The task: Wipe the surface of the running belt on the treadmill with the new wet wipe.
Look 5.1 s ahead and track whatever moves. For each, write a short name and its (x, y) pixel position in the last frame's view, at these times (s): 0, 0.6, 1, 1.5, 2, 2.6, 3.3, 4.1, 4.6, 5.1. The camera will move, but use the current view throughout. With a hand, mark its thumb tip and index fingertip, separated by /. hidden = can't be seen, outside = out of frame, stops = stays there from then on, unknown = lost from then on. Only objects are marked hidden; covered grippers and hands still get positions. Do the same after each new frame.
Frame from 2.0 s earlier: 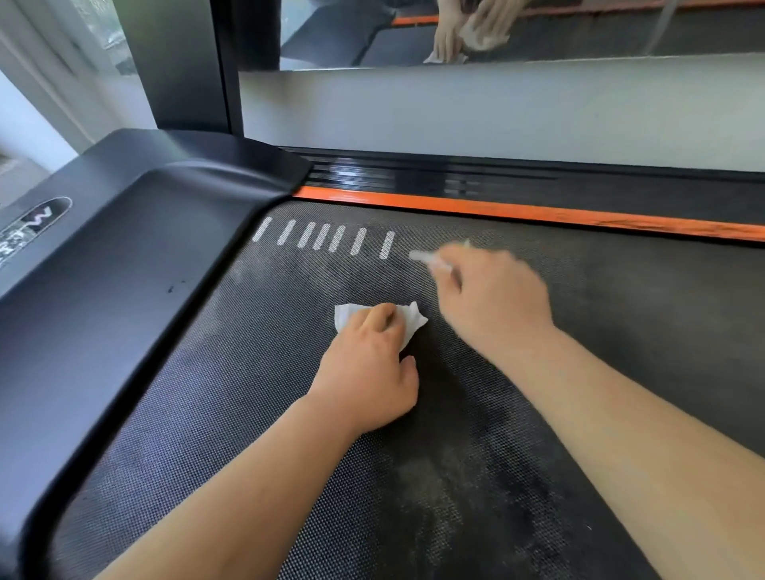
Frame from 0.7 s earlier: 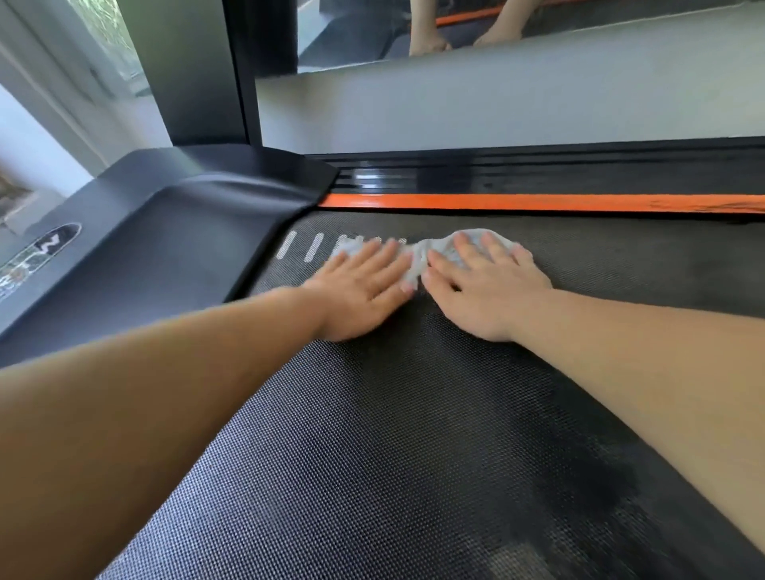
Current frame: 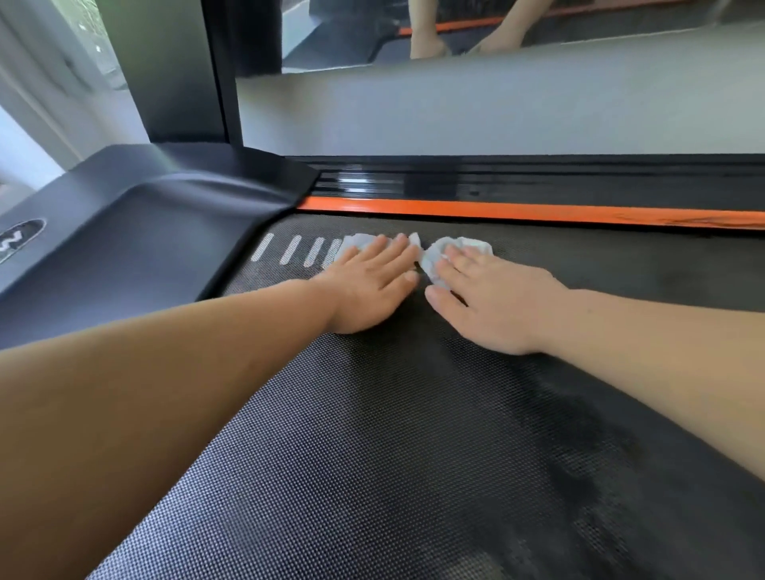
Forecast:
white wet wipe: (378, 248) (441, 256) (551, 323) (522, 354) (565, 523) outside outside outside outside outside
white wet wipe: (454, 256) (598, 246) (663, 263) (734, 300) (705, 351) outside outside (722, 545) outside outside
left hand: (410, 270)/(411, 240) (483, 295)/(479, 255) (566, 357)/(567, 308) (577, 389)/(541, 330) outside/(575, 497) outside outside outside outside outside
right hand: (437, 287)/(448, 255) (558, 259)/(563, 265) (619, 283)/(623, 265) (670, 330)/(689, 295) (665, 414)/(625, 352) outside/(687, 557) unknown

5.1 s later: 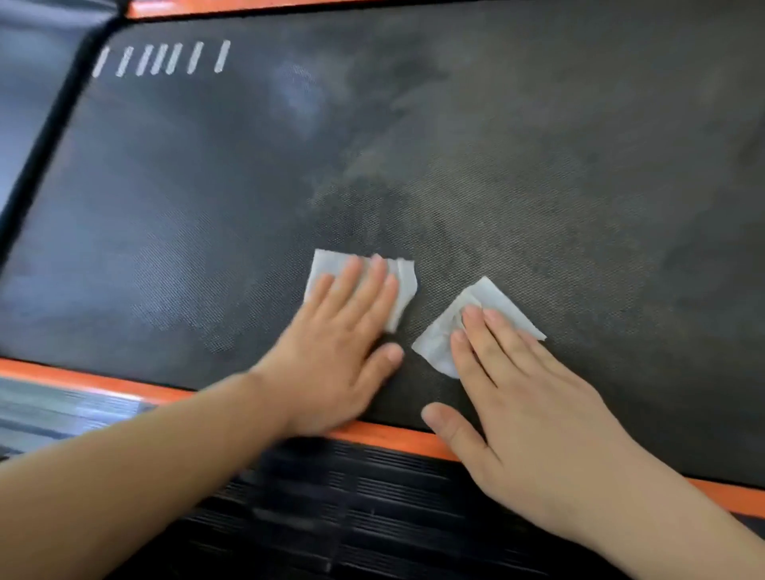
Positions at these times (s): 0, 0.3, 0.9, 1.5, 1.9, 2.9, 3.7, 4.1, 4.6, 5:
white wet wipe: (361, 285) (322, 214) (326, 156) (344, 99) (345, 51) (284, 36) (315, 38) (323, 44) (380, 106) (409, 163)
white wet wipe: (477, 326) (471, 227) (414, 120) (412, 68) (421, 38) (387, 29) (480, 7) (428, 44) (476, 22) (508, 75)
left hand: (392, 342)/(391, 278) (356, 255)/(350, 204) (340, 177)/(339, 136) (347, 117)/(361, 78) (373, 69)/(368, 38) (318, 43)/(304, 22) (356, 50)/(339, 40) (356, 63)/(347, 55) (394, 155)/(412, 110) (408, 211)/(430, 160)
right hand: (431, 397)/(470, 340) (431, 275)/(451, 228) (382, 164)/(388, 132) (390, 91)/(393, 66) (389, 62)/(406, 35) (376, 39)/(393, 15) (448, 11)/outside (399, 57)/(412, 41) (452, 46)/(489, 19) (471, 104)/(499, 76)

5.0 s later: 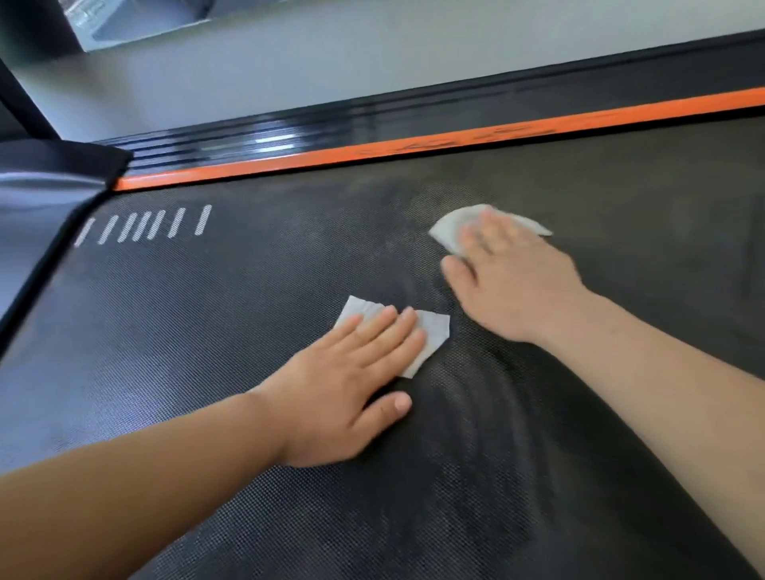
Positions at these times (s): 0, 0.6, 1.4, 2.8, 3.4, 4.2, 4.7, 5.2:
white wet wipe: (394, 332) (397, 293) outside outside outside outside outside (266, 567)
white wet wipe: (482, 230) (508, 260) (611, 561) outside outside outside outside outside
left hand: (401, 391)/(417, 323) (430, 333)/(418, 280) outside/(422, 567) outside/(340, 571) outside outside outside outside/(288, 524)
right hand: (451, 262)/(472, 226) (486, 289)/(500, 246) outside/(579, 522) outside outside outside outside outside/(432, 541)

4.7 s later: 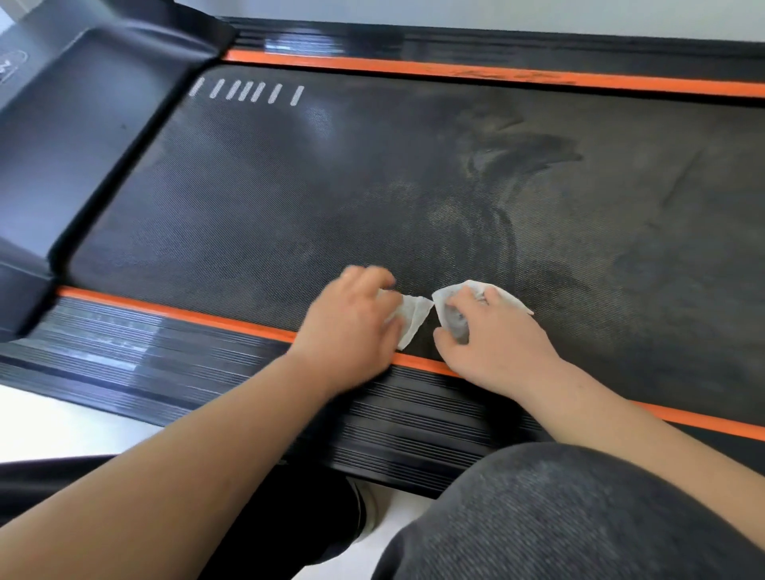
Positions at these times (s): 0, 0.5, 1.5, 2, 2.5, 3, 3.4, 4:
white wet wipe: (404, 317) (341, 281) (426, 276) (495, 298) (547, 322) (563, 315) (526, 282) (528, 270)
white wet wipe: (473, 306) (469, 298) (578, 304) (597, 313) (678, 335) (701, 343) (618, 323) (628, 302)
left hand: (401, 321)/(393, 308) (377, 313)/(349, 276) (458, 302)/(457, 268) (533, 345)/(532, 306) (580, 376)/(584, 333) (567, 335)/(566, 298) (544, 316)/(537, 273) (542, 302)/(537, 261)
right hand: (434, 328)/(449, 316) (419, 332)/(438, 288) (556, 340)/(563, 306) (543, 354)/(556, 308) (599, 345)/(632, 318) (630, 346)/(660, 324) (590, 351)/(605, 307) (576, 314)/(590, 284)

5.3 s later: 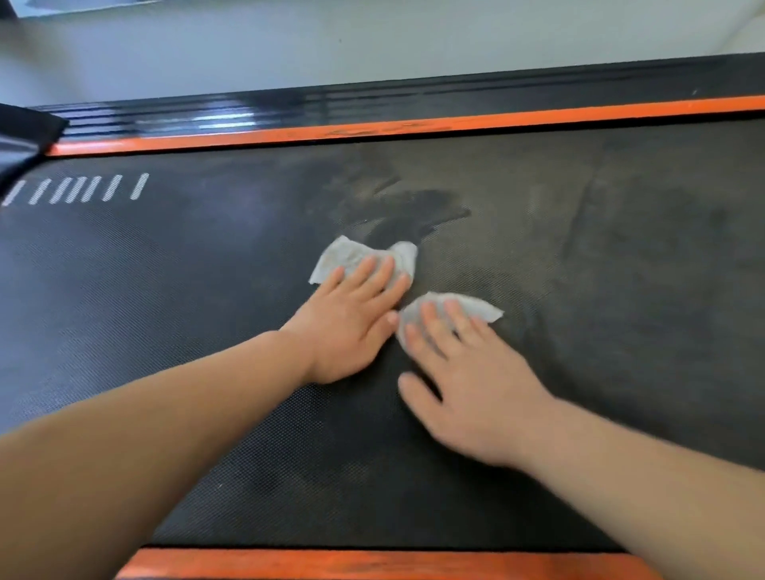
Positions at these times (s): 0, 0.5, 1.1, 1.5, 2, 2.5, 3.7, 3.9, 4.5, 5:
white wet wipe: (365, 262) (377, 246) (387, 260) (398, 266) (408, 261) (431, 280) (379, 160) (346, 153) (392, 160) (440, 184)
white wet wipe: (445, 317) (490, 288) (513, 268) (523, 272) (522, 266) (511, 276) (438, 159) (469, 155) (481, 152) (495, 182)
left hand: (390, 311)/(402, 274) (361, 293)/(372, 244) (412, 323)/(413, 276) (403, 295)/(411, 257) (410, 289)/(416, 251) (446, 324)/(450, 281) (384, 182)/(381, 155) (367, 173)/(360, 160) (381, 164)/(390, 163) (421, 180)/(434, 177)
right hand: (405, 377)/(409, 321) (455, 323)/(463, 278) (478, 293)/(487, 260) (482, 291)/(497, 257) (495, 292)/(493, 254) (480, 304)/(467, 271) (414, 175)/(419, 153) (444, 164)/(456, 146) (450, 169)/(463, 145) (466, 203)/(471, 181)

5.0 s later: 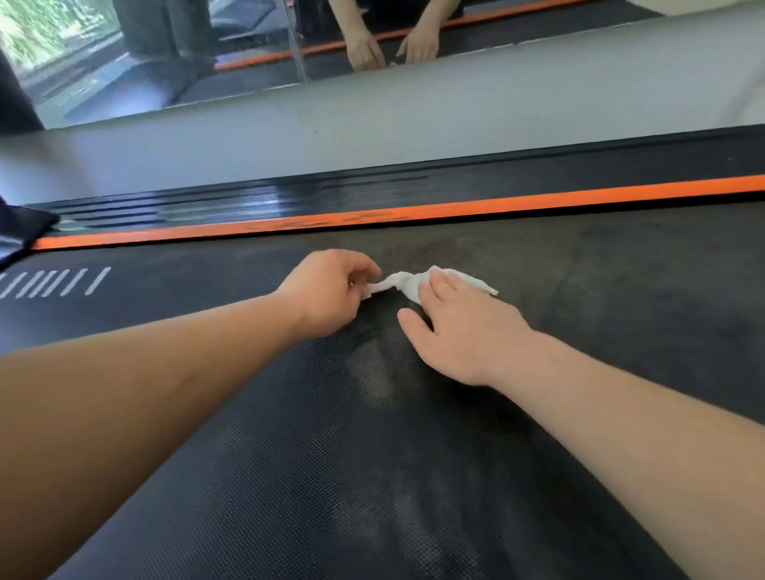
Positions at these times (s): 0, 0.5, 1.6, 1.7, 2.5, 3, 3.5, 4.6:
white wet wipe: (382, 285) (370, 290) (387, 269) (386, 266) (358, 247) (391, 263) (445, 301) (379, 266)
white wet wipe: (442, 285) (466, 269) (465, 256) (462, 254) (471, 245) (437, 273) (460, 273) (386, 247)
left hand: (359, 282)/(377, 276) (412, 314)/(413, 283) (382, 270)/(395, 269) (382, 260)/(393, 257) (357, 241)/(355, 250) (384, 259)/(385, 263) (447, 294)/(453, 289) (374, 267)/(374, 267)
right hand: (402, 312)/(421, 280) (420, 291)/(444, 271) (460, 268)/(461, 276) (466, 262)/(467, 274) (447, 257)/(449, 237) (410, 288)/(407, 295) (488, 208)/(468, 230) (485, 282)/(489, 278)

